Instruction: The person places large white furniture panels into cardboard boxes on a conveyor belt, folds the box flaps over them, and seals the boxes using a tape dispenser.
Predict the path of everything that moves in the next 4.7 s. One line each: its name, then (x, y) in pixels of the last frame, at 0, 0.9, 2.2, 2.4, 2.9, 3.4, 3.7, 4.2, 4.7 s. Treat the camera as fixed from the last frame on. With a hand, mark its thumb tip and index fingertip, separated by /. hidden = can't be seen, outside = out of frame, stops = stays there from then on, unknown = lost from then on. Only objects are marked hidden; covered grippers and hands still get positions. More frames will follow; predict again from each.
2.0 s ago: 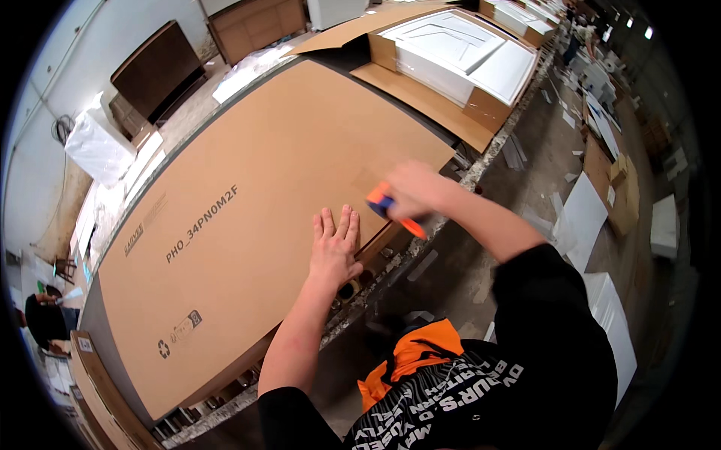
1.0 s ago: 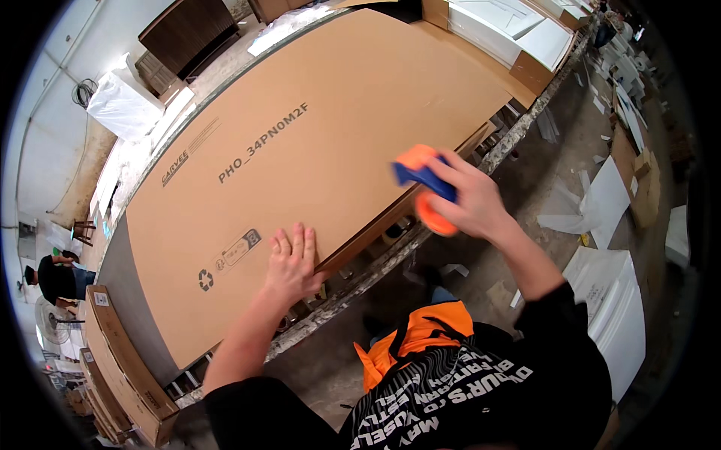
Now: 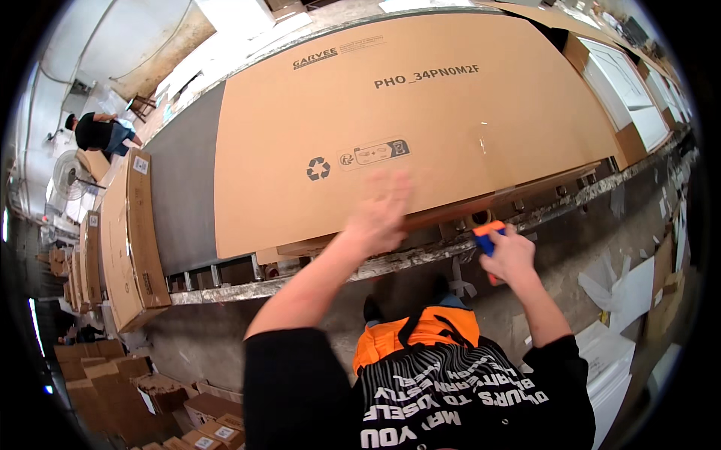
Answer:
blue and orange tape dispenser: (489, 241) hidden (427, 244) (456, 228) (527, 227) (610, 237) (642, 196) (680, 166) (657, 120)
nearly empty whitish tape roll: hidden hidden hidden hidden hidden hidden (645, 249) (677, 235) (664, 189)
left hand: (390, 235)/(398, 185) (316, 248)/(306, 215) (253, 269)/(259, 275) (238, 269)/(243, 277) (437, 264)/(418, 230) (568, 184)/(594, 182) (607, 242)/(645, 270) (631, 256)/(643, 263) (600, 214)/(602, 219)
right hand: (487, 260)/(494, 241) (337, 283)/(347, 272) (461, 263)/(430, 253) (486, 245)/(457, 234) (557, 254)/(521, 240) (627, 268)/(613, 232) (649, 235)/(644, 181) unknown

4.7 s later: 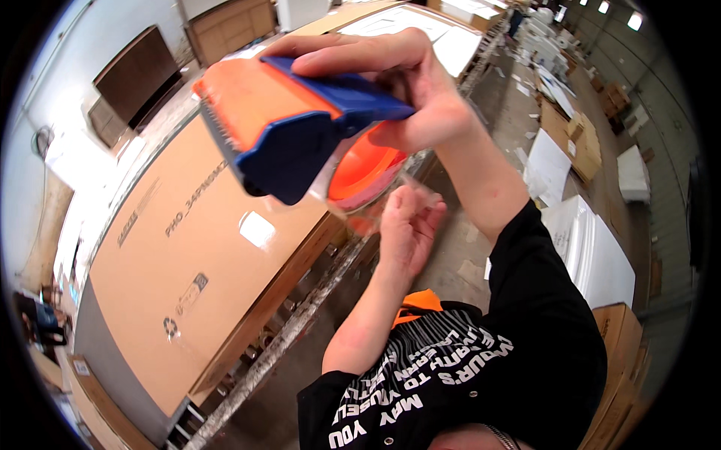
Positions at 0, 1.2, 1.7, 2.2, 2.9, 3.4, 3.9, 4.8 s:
large printed cardboard box: (214, 236) (214, 236) (214, 236) (214, 236) (220, 245) (231, 237) (217, 249) (190, 281)
blue and orange tape dispenser: (304, 124) (214, 362) (210, 355) (205, 358) (310, 256) (388, 169) (423, 207) (214, 260)
nearly empty whitish tape roll: (366, 174) hidden hidden hidden hidden (402, 154) (425, 206) (217, 275)
left hand: (403, 191)/(409, 192) (183, 396)/(184, 398) (183, 402)/(182, 403) (186, 406)/(169, 403) (195, 381)/(178, 373) (351, 212)/(313, 191) (355, 207)/(317, 182) (211, 407)/(168, 387)
right hand: (376, 133)/(294, 81) (292, 306)/(259, 319) (292, 309)/(261, 319) (289, 318)/(257, 328) (340, 261)/(318, 261) (399, 191)/(388, 186) (425, 242)/(420, 241) (324, 197)/(310, 189)

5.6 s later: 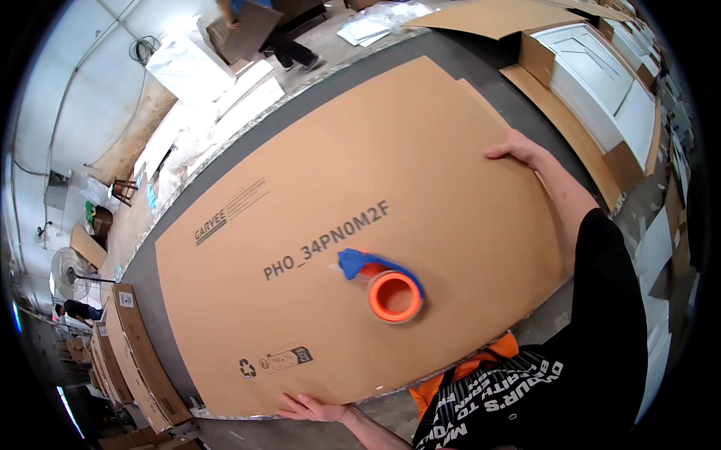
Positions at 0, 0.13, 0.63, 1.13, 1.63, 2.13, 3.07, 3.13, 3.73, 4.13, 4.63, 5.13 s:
large printed cardboard box: (360, 247) (346, 248) (331, 290) (335, 303) (349, 329) (351, 374) (330, 377) (323, 367) (294, 324) (310, 368) (329, 394) (337, 414)
blue and orange tape dispenser: (381, 283) (381, 283) (381, 283) (381, 283) (381, 283) (381, 283) (381, 283) (381, 283) (293, 289) (435, 322) (494, 395) (602, 396)
nearly empty whitish tape roll: (394, 297) (394, 297) (394, 297) (394, 297) (394, 297) (394, 297) (394, 297) (394, 297) (300, 313) (455, 342) (502, 412) (607, 405)
left hand: (297, 399)/(282, 395) (301, 400)/(284, 393) (209, 322)/(200, 316) (383, 379)/(345, 366) (356, 399)/(318, 381) (360, 413)/(343, 407) (435, 381)/(432, 359) (430, 382)/(428, 364) (434, 386)/(434, 352) (422, 389)/(417, 364) (400, 402)/(399, 381) (412, 405)/(399, 379)
right hand: (485, 157)/(479, 133) (492, 156)/(481, 140) (458, 312)/(489, 274) (472, 203)/(495, 173) (498, 209)/(509, 201) (488, 360)/(517, 349) (428, 393)/(440, 384) (378, 394)/(384, 386) (287, 332)/(274, 320) (442, 359)/(453, 343) (493, 406)/(490, 385) (604, 421)/(614, 397)

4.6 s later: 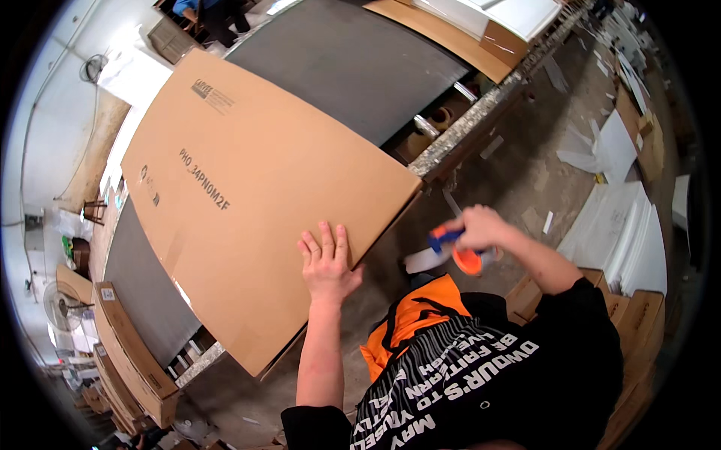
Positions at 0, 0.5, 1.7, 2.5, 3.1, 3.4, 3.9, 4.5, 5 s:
large printed cardboard box: (254, 202) (252, 195) (226, 251) stops
blue and orange tape dispenser: (456, 245) (583, 214) (508, 185) (477, 240) (480, 231) (478, 228) (508, 171) (518, 190) (513, 236)
nearly empty whitish tape roll: (472, 260) (594, 221) (602, 178) (488, 119) (465, 99) (465, 99) hidden hidden hidden
full yellowish clear tape roll: hidden hidden (454, 141) (454, 141) (463, 147) (486, 143) (527, 150) (507, 217) (488, 265)
left hand: (356, 267)/(339, 226) (366, 262)/(336, 219) (466, 186)/(472, 181) (460, 244)/(460, 252) (471, 231)/(463, 240) (464, 235)/(466, 242) (490, 202)/(482, 201) (524, 242)/(481, 223) (488, 294)/(441, 255)
right hand: (457, 251)/(446, 232) (599, 229)/(590, 191) (586, 190)/(586, 178) (479, 136)/(487, 132) (459, 159)/(457, 156) (485, 155)/(480, 155) (528, 179)/(527, 167) (510, 247)/(515, 217) (504, 259)/(465, 199)

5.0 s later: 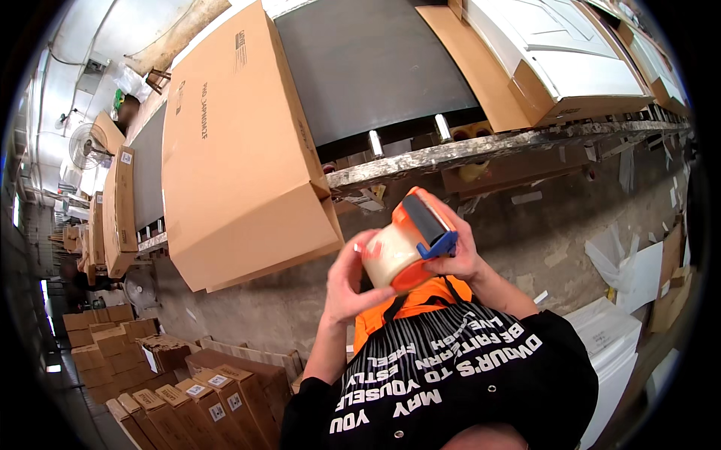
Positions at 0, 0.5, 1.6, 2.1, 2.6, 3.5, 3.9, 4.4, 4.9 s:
large printed cardboard box: (237, 157) (237, 157) (237, 157) (229, 161) (223, 153) (220, 158) (220, 159) (213, 157) (221, 156)
blue and orange tape dispenser: (419, 236) (303, 296) (266, 282) (295, 276) (256, 237) (257, 206) (282, 243) (245, 204) (309, 314)
full yellowish clear tape roll: (394, 258) (264, 287) (245, 299) (271, 279) (229, 244) (247, 223) (273, 273) (234, 229) (305, 327)
left hand: (394, 293)/(374, 232) (276, 296)/(276, 261) (205, 236)/(188, 184) (227, 235)/(217, 206) (234, 241)/(224, 206) (248, 225)/(242, 190) (242, 226)/(239, 192) stops
right hand: (424, 270)/(421, 194) (319, 303)/(297, 265) (264, 303)/(265, 260) (289, 289)/(296, 261) (251, 252)/(255, 219) (253, 211)/(268, 196) (281, 256)/(293, 245) (242, 208)/(250, 188) (306, 316)/(319, 306)

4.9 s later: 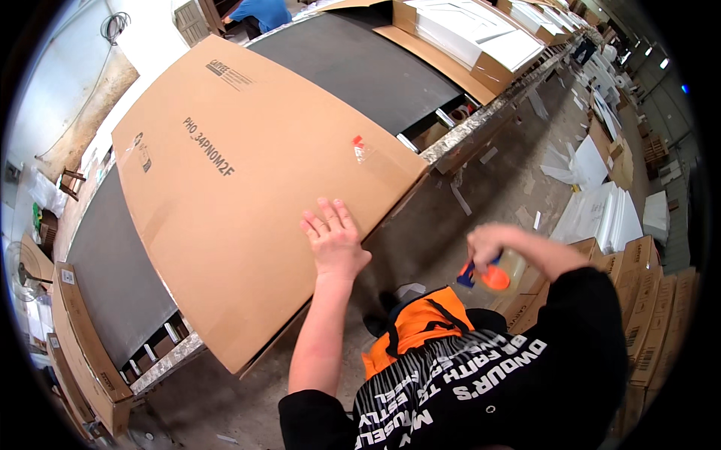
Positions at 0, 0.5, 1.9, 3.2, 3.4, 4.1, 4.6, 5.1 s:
large printed cardboard box: (254, 186) (249, 191) (229, 218) (229, 218) (229, 218) (218, 224) (220, 225) (216, 239)
blue and orange tape dispenser: (482, 273) (461, 243) (326, 383) (292, 397) (301, 406) (330, 403) (222, 365) (256, 386)
full yellowish clear tape roll: (502, 272) (464, 269) (344, 406) (287, 415) (309, 429) (313, 411) (252, 397) hidden
left hand: (351, 247)/(333, 201) (340, 255)/(318, 209) (279, 353)/(286, 350) (246, 373)/(250, 372) (272, 371)/(275, 373) (236, 373)/(204, 344) (237, 367)/(191, 337) (226, 377)/(226, 345)
right hand: (488, 271)/(480, 264) (482, 249)/(443, 238) (355, 393)/(325, 393) (303, 412)/(286, 389) (323, 414)/(295, 411) (337, 418)/(333, 385) (228, 375)/(233, 362) (270, 412)/(256, 387)

